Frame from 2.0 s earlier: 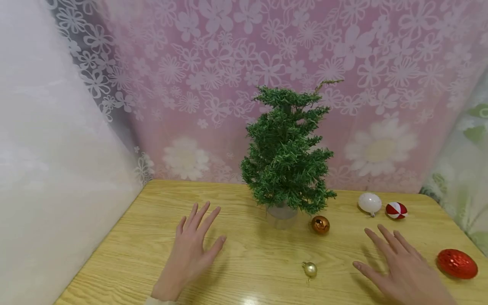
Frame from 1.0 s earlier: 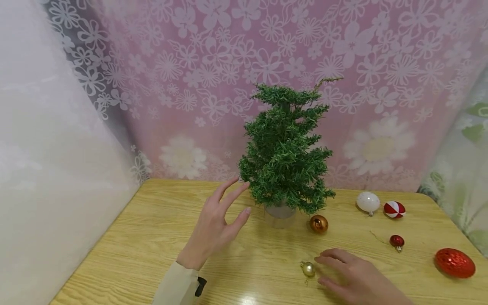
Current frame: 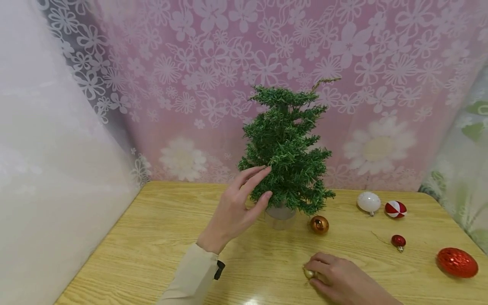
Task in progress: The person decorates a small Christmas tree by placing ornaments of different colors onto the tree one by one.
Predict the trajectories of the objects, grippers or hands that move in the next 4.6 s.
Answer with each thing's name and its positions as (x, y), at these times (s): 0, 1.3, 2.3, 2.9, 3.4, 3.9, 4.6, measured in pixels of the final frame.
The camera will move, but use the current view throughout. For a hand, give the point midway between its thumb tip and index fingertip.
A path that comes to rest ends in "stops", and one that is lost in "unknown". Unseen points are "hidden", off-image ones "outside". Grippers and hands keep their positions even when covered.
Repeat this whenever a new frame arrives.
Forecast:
small gold ball ornament: (310, 272) (328, 248) (328, 233) (321, 226) (312, 230) (310, 235) (317, 236)
left hand: (276, 182) (273, 185) (272, 186) (281, 211) (299, 233) (297, 232) (286, 231)
right hand: (309, 276) (333, 253) (333, 239) (326, 232) (315, 235) (313, 240) (318, 244)

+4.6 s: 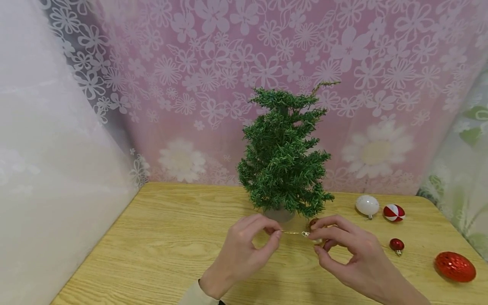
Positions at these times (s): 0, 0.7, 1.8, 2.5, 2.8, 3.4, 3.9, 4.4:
small gold ball ornament: (316, 238) (328, 245) (301, 245) (278, 210) (271, 190) (272, 184) (275, 191) (239, 175)
left hand: (285, 233) (295, 238) (290, 242) (278, 203) (272, 181) (272, 167) (274, 173) (271, 173)
right hand: (317, 246) (314, 244) (311, 240) (304, 211) (296, 192) (289, 172) (289, 177) (325, 178)

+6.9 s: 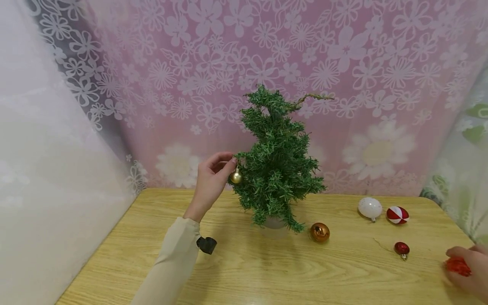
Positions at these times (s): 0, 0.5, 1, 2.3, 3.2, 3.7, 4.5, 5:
large red textured ball ornament: hidden hidden hidden (401, 242) (403, 245) (399, 247) (385, 237) (369, 231)
left hand: (242, 160) (237, 159) (231, 179) (266, 198) (264, 197) stops

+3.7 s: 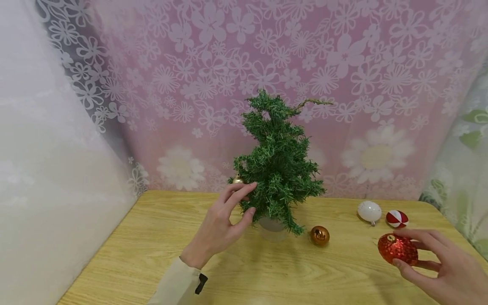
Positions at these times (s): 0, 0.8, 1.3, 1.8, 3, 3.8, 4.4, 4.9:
large red textured ball ornament: (397, 249) (383, 239) (366, 232) (351, 228) (302, 234) (310, 240) (321, 249) (323, 248)
left hand: (260, 198) (261, 198) (262, 199) (265, 210) (297, 237) (289, 238) (286, 237) (290, 240)
right hand: (395, 248) (385, 238) (371, 234) (358, 233) (310, 242) (309, 245) (310, 249) (304, 245)

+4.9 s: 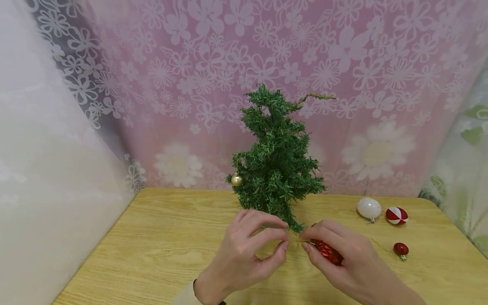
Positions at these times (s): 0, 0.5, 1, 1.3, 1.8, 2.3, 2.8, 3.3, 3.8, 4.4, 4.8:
large red textured ball ornament: (326, 251) (281, 243) (283, 226) (283, 220) (281, 213) (278, 220) (229, 209) stops
left hand: (291, 239) (288, 234) (280, 210) (278, 197) (273, 185) (272, 190) (264, 184) (253, 183) (246, 179) (239, 176) (236, 173)
right hand: (305, 244) (307, 233) (296, 203) (289, 191) (285, 181) (286, 192) (296, 197) (337, 205) (365, 207) (391, 223) (394, 240)

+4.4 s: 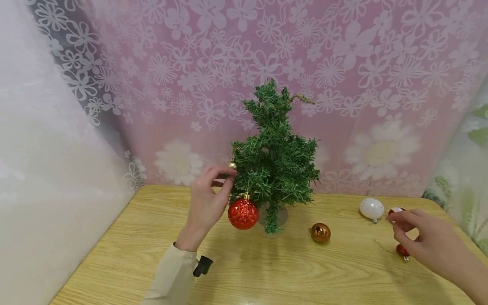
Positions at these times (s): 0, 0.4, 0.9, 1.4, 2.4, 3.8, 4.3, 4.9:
small dark red ball ornament: (403, 250) (403, 250) (403, 250) (405, 253) (402, 251) (379, 235) (372, 232) (357, 235)
left hand: (240, 176) (237, 172) (234, 169) (235, 170) (247, 180) (247, 187) (249, 185) (274, 216)
right hand: (394, 224) (397, 241) (400, 245) (400, 253) (393, 250) (368, 235) (361, 234) (343, 235)

